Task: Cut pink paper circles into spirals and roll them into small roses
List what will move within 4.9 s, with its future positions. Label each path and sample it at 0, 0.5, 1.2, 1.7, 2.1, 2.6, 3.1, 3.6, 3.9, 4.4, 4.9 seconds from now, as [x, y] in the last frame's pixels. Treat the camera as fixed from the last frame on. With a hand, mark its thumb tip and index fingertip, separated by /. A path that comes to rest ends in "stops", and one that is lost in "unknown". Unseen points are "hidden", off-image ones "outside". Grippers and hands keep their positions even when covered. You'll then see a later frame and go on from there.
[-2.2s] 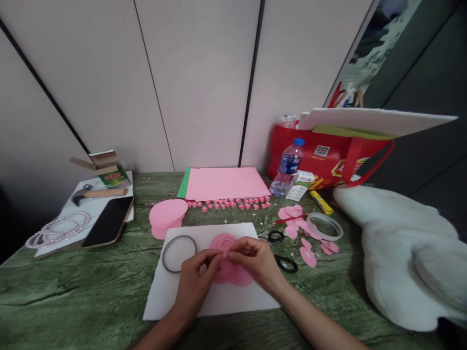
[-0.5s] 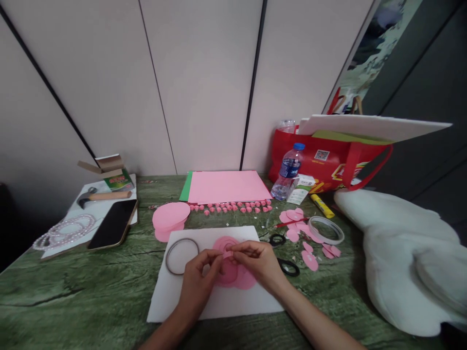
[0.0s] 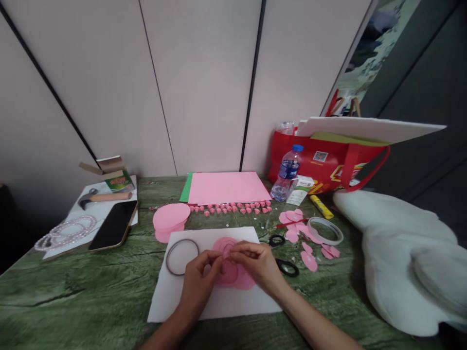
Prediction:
left hand: [224, 257]/[226, 261] [225, 259]/[229, 260] [224, 258]/[226, 256] [226, 260]/[230, 257] [225, 259]/[227, 253] [226, 260]/[229, 251] [223, 261]/[225, 247] [223, 261]/[228, 250] [224, 262]/[229, 250] [220, 261]/[225, 251] [222, 261]/[225, 252]

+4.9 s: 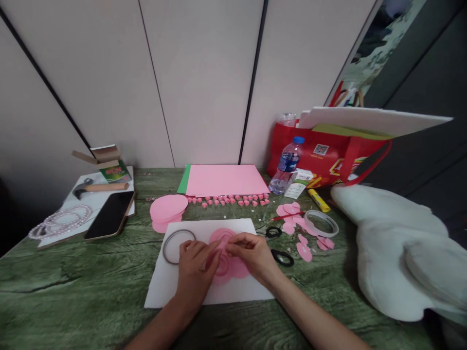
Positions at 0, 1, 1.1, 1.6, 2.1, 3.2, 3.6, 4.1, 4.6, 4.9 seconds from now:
pink paper spiral: [221, 259] [221, 257] [221, 257] [222, 257] [224, 248] [229, 263] [229, 261] [229, 260] [228, 259] [225, 257]
right hand: [228, 248]/[230, 243] [231, 244]/[227, 238] [231, 243]/[228, 238] [230, 246]/[231, 241] [232, 242]/[231, 238] [231, 243]/[231, 240] [232, 242]/[230, 237] [231, 242]/[228, 237] [230, 244]/[233, 242] [232, 239]/[227, 234]

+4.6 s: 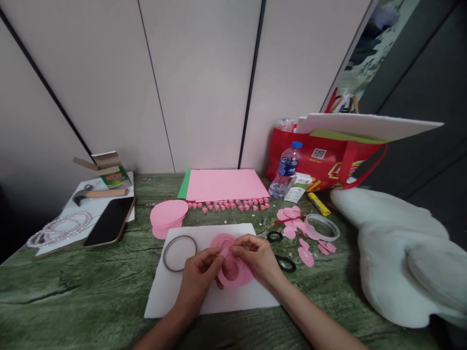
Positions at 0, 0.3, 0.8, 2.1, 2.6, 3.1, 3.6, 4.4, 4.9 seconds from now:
right hand: [232, 250]/[235, 248] [234, 245]/[229, 240] [233, 248]/[236, 247] [235, 246]/[233, 243] [235, 246]/[231, 240] [234, 248]/[234, 244] [235, 247]/[231, 240] [234, 247]/[230, 243] [232, 252]/[236, 248]

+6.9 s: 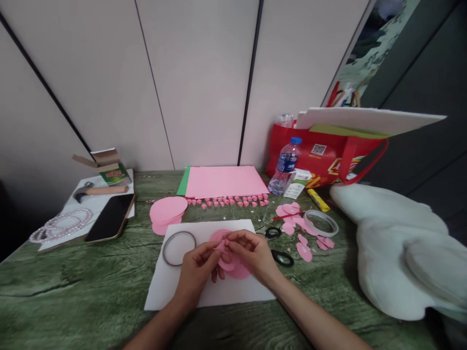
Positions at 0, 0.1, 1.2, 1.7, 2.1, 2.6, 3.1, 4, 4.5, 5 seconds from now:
left hand: [224, 250]/[225, 242] [225, 250]/[227, 244] [229, 255]/[230, 247] [224, 250]/[226, 244] [225, 251]/[227, 246] [224, 250]/[225, 245] [225, 251]/[227, 245] [222, 249]/[224, 248] [224, 251]/[228, 252] [226, 251]/[230, 256]
right hand: [230, 245]/[229, 241] [230, 246]/[229, 242] [230, 247]/[232, 242] [231, 244]/[227, 241] [229, 247]/[227, 243] [230, 248]/[232, 244] [229, 248]/[233, 246] [228, 248]/[228, 244] [226, 252]/[228, 248] [225, 256]/[230, 250]

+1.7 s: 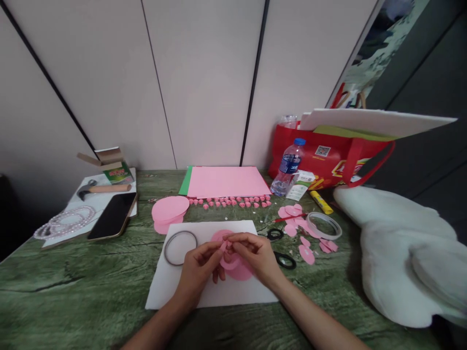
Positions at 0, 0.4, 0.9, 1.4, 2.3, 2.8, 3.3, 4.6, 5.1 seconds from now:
left hand: [226, 251]/[227, 244] [226, 251]/[229, 246] [225, 250]/[227, 246] [226, 251]/[228, 245] [224, 250]/[226, 248] [226, 251]/[229, 252] [227, 252]/[232, 256] [227, 252]/[230, 256] [229, 255]/[234, 260]
right hand: [233, 244]/[229, 241] [231, 247]/[229, 243] [232, 249]/[234, 245] [230, 248]/[234, 247] [229, 249]/[229, 245] [228, 252]/[230, 248] [227, 256]/[232, 251] [226, 257]/[229, 249] [223, 267]/[229, 252]

